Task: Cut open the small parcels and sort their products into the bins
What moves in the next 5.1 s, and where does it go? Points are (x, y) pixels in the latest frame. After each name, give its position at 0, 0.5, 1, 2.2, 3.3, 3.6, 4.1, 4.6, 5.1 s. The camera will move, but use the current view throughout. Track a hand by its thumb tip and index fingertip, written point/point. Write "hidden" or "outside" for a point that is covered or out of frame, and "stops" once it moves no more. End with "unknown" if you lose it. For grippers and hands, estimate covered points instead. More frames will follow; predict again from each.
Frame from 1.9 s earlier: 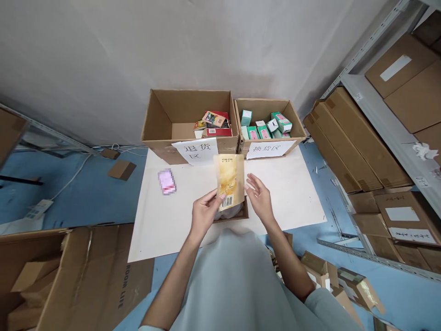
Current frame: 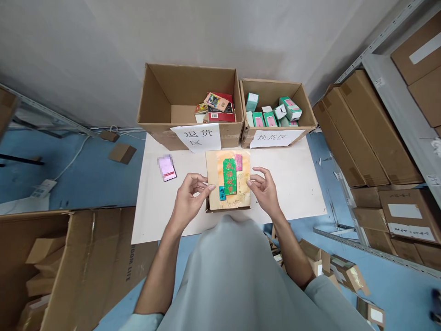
flat yellow product packet with green label: (228, 180) (234, 183) (230, 170) (228, 190) (175, 120) hidden hidden hidden hidden
open small cardboard box with white wrapping: (224, 209) (224, 209) (224, 209) (224, 209) (228, 199) (230, 207) (263, 257) outside outside
left hand: (217, 187)/(205, 183) (214, 185)/(212, 182) (210, 172)/(211, 184) (213, 186)/(212, 181) (215, 201)/(211, 199) (211, 206)/(210, 201) (249, 241)/(251, 229) outside outside
right hand: (247, 180)/(249, 169) (246, 185)/(247, 181) (250, 169)/(248, 180) (236, 186)/(235, 184) (248, 199)/(247, 200) (249, 220)/(248, 215) (269, 299)/(269, 282) outside outside

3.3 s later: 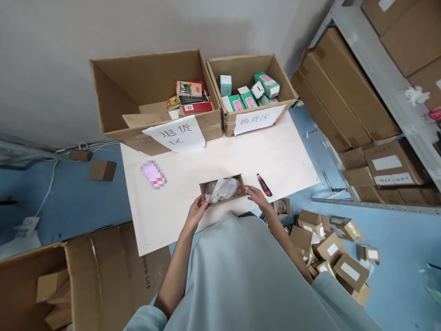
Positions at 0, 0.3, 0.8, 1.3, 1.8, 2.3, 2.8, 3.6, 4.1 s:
open small cardboard box with white wrapping: (223, 190) (227, 198) (268, 235) outside outside hidden hidden hidden hidden
left hand: (210, 196)/(207, 195) (208, 202)/(206, 197) (252, 225)/(251, 213) outside/(355, 312) outside (322, 285)/(308, 269) (252, 226)/(248, 217) (170, 236)/(180, 231) (132, 320)/(152, 300)
right hand: (243, 186)/(243, 187) (248, 205)/(246, 201) (280, 268)/(277, 254) outside outside (338, 295)/(324, 281) (289, 221)/(282, 215) (207, 208)/(207, 207) (154, 261)/(160, 255)

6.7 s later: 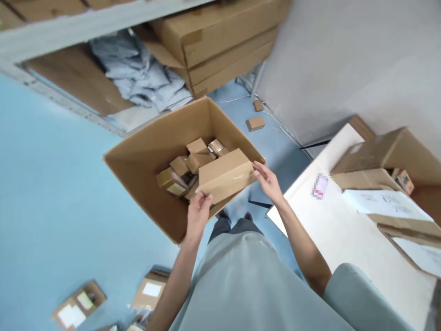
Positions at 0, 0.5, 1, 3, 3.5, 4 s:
plain taped brown parcel: (226, 177) (324, 228) (327, 243) (363, 265) stops
taller plain taped brown parcel: (200, 162) (200, 162) (200, 162) (199, 161) (240, 166) (306, 224)
left hand: (213, 195)/(212, 191) (323, 247)/(319, 248) (349, 270)/(337, 267) unknown
right hand: (255, 171)/(251, 162) (346, 216)/(338, 205) (343, 226)/(338, 215) (215, 161)/(218, 163) (262, 171)/(266, 160) (322, 216)/(322, 207)

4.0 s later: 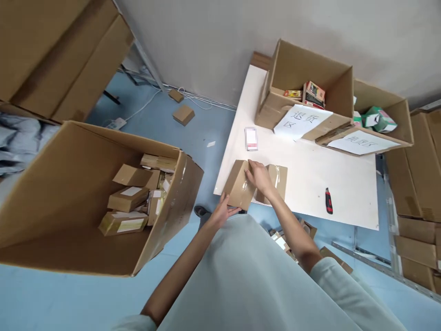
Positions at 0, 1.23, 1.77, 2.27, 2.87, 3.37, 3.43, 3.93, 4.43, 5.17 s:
taller plain taped brown parcel: (240, 185) (311, 181) stops
taped brown parcel with white labels: (156, 207) (156, 207) (156, 207) (174, 189) (114, 190) (209, 175) (227, 178) (285, 181) (290, 179) (290, 179)
left hand: (231, 193)/(229, 190) (129, 232)/(134, 227) (156, 206)/(154, 207) unknown
right hand: (246, 169)/(246, 161) (163, 201)/(162, 195) (158, 188)/(160, 186) (172, 181)/(170, 180) (118, 175)/(114, 167) (206, 161)/(199, 151) (226, 163)/(220, 154) (288, 168)/(285, 161) (244, 175)/(240, 170) (160, 197)/(161, 196)

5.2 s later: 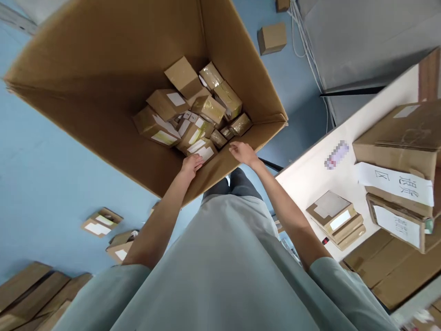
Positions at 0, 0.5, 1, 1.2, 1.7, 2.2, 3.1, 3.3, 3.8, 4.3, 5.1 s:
plain taped brown parcel: (352, 237) (352, 237) (352, 237) (352, 237) (358, 237) (355, 231) (376, 226) stops
taller plain taped brown parcel: (346, 229) (346, 229) (346, 229) (346, 229) (347, 225) (344, 217) (364, 209) stops
taped brown parcel with white labels: (331, 212) (331, 212) (331, 212) (331, 212) (333, 211) (336, 205) (352, 202) (348, 208) (329, 210) (318, 215) (324, 213)
right hand: (231, 149)/(227, 146) (214, 147)/(214, 149) (226, 145)/(223, 143) (281, 167)/(276, 159) (342, 231)/(348, 230) (336, 228)/(341, 226) (356, 219)/(361, 216) (362, 219)/(366, 213) (344, 225)/(343, 216) (322, 232)/(325, 224) (336, 227)/(329, 220)

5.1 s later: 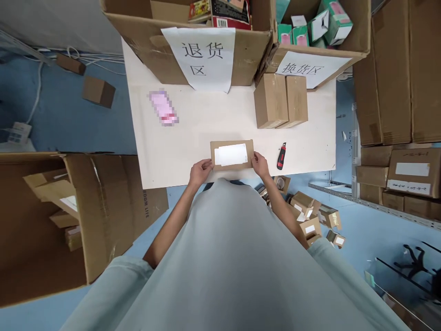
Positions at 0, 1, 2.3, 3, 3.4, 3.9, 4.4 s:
taped brown parcel with white labels: (232, 154) (232, 149) (250, 149) (223, 150) (216, 149) (232, 154) (231, 163)
left hand: (213, 165)/(212, 161) (213, 161)/(212, 151) (245, 171)/(247, 154) (201, 161)/(198, 154) (190, 157)/(191, 158) (213, 163)/(213, 163) (213, 170)/(215, 169)
right hand: (251, 154)/(249, 152) (251, 151)/(249, 148) (268, 153)/(263, 157) (231, 156)/(229, 150) (209, 155)/(213, 152) (252, 151)/(251, 154) (254, 165)/(251, 166)

